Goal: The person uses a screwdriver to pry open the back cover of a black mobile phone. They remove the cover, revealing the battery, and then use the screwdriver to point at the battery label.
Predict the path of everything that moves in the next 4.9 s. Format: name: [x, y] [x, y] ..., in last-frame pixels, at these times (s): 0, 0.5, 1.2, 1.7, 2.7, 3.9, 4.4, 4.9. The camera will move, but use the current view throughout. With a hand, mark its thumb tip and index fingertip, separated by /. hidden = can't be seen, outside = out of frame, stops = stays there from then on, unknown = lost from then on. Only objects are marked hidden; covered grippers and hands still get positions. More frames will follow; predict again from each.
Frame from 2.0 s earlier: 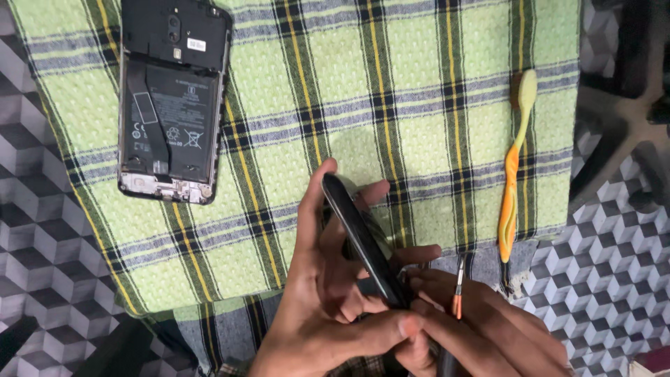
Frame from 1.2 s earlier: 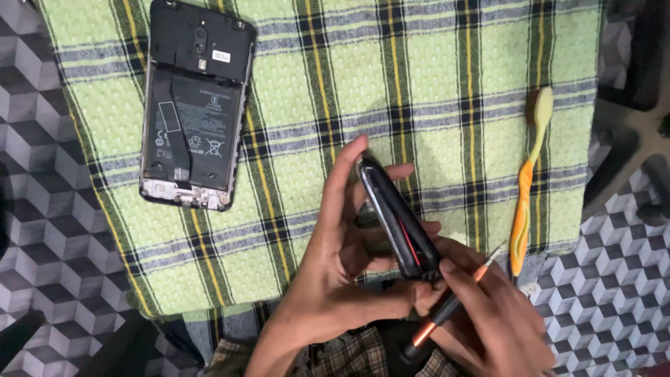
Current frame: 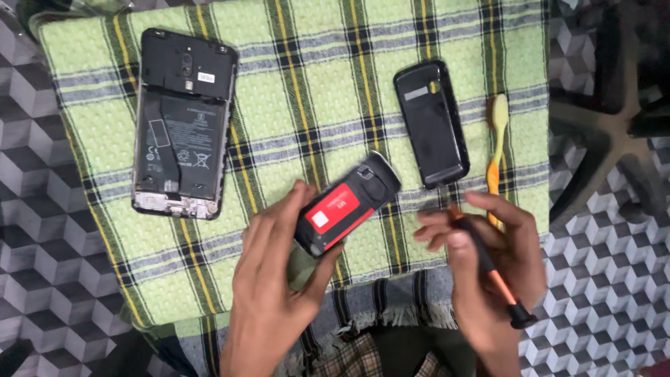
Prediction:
small black phone with red battery: [348, 204] [344, 216] [343, 208] [343, 208] [343, 208] [343, 208] [353, 222] [349, 219]
orange and black screwdriver: [486, 264] [454, 243] [450, 309] [469, 302] [476, 315] [463, 324] [555, 301] [538, 278]
left hand: [340, 248]/[301, 176] [326, 261]/[317, 211] [367, 331]/[368, 333] [384, 353]/[374, 371] [404, 359]/[393, 366] [383, 370]/outside [326, 260]/[298, 192] [330, 260]/[272, 185]
right hand: [457, 229]/[470, 206] [444, 240]/[432, 220] [394, 343]/[416, 318] [414, 336]/[462, 329] [421, 341]/[458, 338] [472, 372]/[461, 355] [620, 314]/[525, 255] [498, 252]/[495, 251]

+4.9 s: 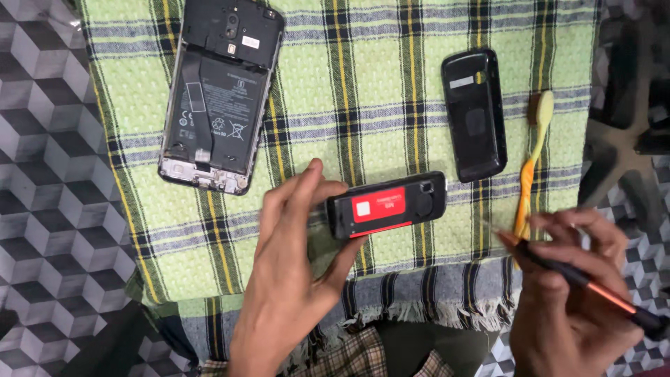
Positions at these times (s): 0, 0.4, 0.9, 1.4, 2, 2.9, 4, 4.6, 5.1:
small black phone with red battery: [386, 205] [376, 200] stops
orange and black screwdriver: [578, 278] [543, 208] [528, 223] [500, 212] [502, 210] [505, 210] [495, 230] [503, 212] [503, 203]
left hand: [358, 247]/[314, 161] [381, 251]/[370, 180] [377, 234]/[372, 191] [374, 234]/[371, 191] [377, 235]/[376, 193] [375, 236]/[376, 191] [373, 231]/[376, 189] [374, 233]/[379, 190] [371, 233]/[380, 192]
right hand: [537, 250]/[531, 249] [526, 214]/[629, 203] [506, 223]/[580, 236] [468, 212]/[551, 219] [476, 218]/[563, 221] [490, 211]/[582, 197] [464, 216]/[564, 239] [475, 204]/[580, 209] [467, 213]/[550, 196]

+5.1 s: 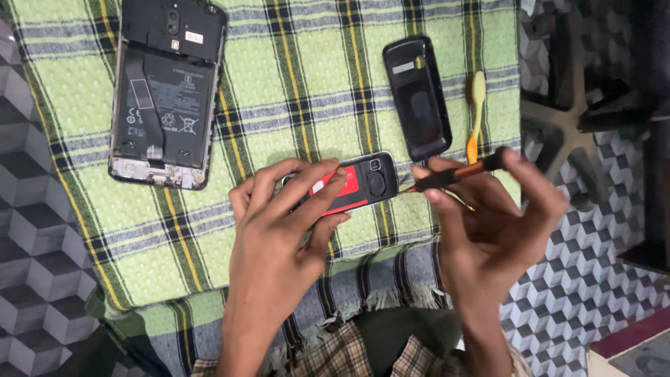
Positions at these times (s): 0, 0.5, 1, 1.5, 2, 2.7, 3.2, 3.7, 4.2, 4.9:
orange and black screwdriver: [453, 176] [456, 179] [447, 190] [457, 184] [451, 192] [462, 194] [507, 166] [555, 183] [477, 191] [525, 172]
right hand: [424, 191]/[491, 162] [430, 196]/[517, 160] [425, 201]/[500, 180] [439, 196]/[505, 170] [425, 204]/[512, 176] [443, 202]/[521, 187] [487, 173]/[566, 167] [514, 188]/[623, 177] [439, 176]/[496, 133] [502, 164]/[511, 134]

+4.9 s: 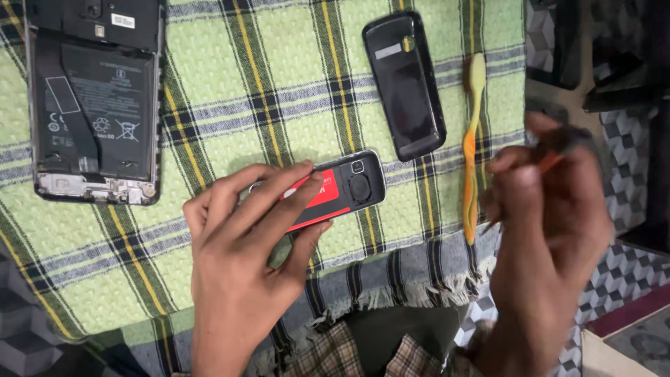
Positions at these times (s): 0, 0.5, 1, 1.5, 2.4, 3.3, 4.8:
small black phone with red battery: [319, 192] [323, 194] [317, 212] [318, 183] stops
orange and black screwdriver: [534, 173] [501, 215] [503, 189] [468, 198] [458, 220] [423, 219] [404, 229]
left hand: [323, 228]/[313, 185] [328, 228]/[318, 186] [287, 252]/[331, 198] [361, 253]/[364, 200] [414, 322]/[372, 252] [416, 321]/[347, 227] [343, 260]/[298, 139]
right hand: [507, 162]/[519, 127] [503, 211]/[581, 161] [492, 180]/[583, 139] [448, 209]/[536, 196] [437, 209]/[533, 213] [406, 222]/[493, 212] [386, 241]/[447, 193]

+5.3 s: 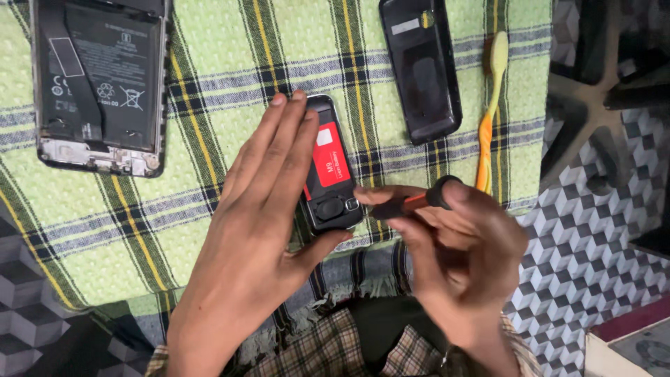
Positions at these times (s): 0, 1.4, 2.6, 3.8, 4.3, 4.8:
orange and black screwdriver: [408, 204] [433, 211] [395, 228] [419, 233] [426, 229] [441, 231]
left hand: [345, 247]/[306, 114] [347, 249]/[318, 117] [342, 248]/[315, 117] [344, 241]/[317, 116] stops
right hand: [397, 225]/[439, 188] [415, 216]/[502, 175] [373, 243]/[403, 207] [448, 244]/[442, 210] [418, 242]/[453, 217] [452, 223]/[463, 194]

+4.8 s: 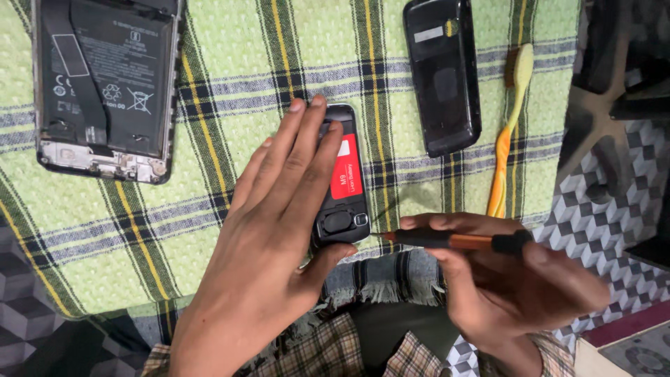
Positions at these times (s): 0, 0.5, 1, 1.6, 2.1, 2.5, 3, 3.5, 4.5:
small black phone with red battery: [338, 176] [338, 174] [342, 181] [342, 182] [341, 176] [340, 175] [346, 185] [333, 208] [334, 204]
orange and black screwdriver: [450, 240] [423, 257] [410, 287] [420, 256] [419, 237] [438, 229] [503, 217] [498, 221] [457, 214]
left hand: [355, 251]/[338, 121] [358, 248]/[338, 122] [345, 249]/[337, 131] [353, 250]/[342, 125] [349, 250]/[337, 127] [349, 250]/[336, 127] [403, 211]/[328, 84] [338, 248]/[368, 177] [345, 247]/[366, 183]
right hand: [463, 233]/[473, 201] [468, 282]/[419, 251] [440, 308]/[413, 256] [395, 268]/[431, 256] [384, 271]/[439, 224] [424, 233]/[490, 203] [488, 225]/[591, 202] [484, 219]/[580, 227] [434, 230]/[530, 202]

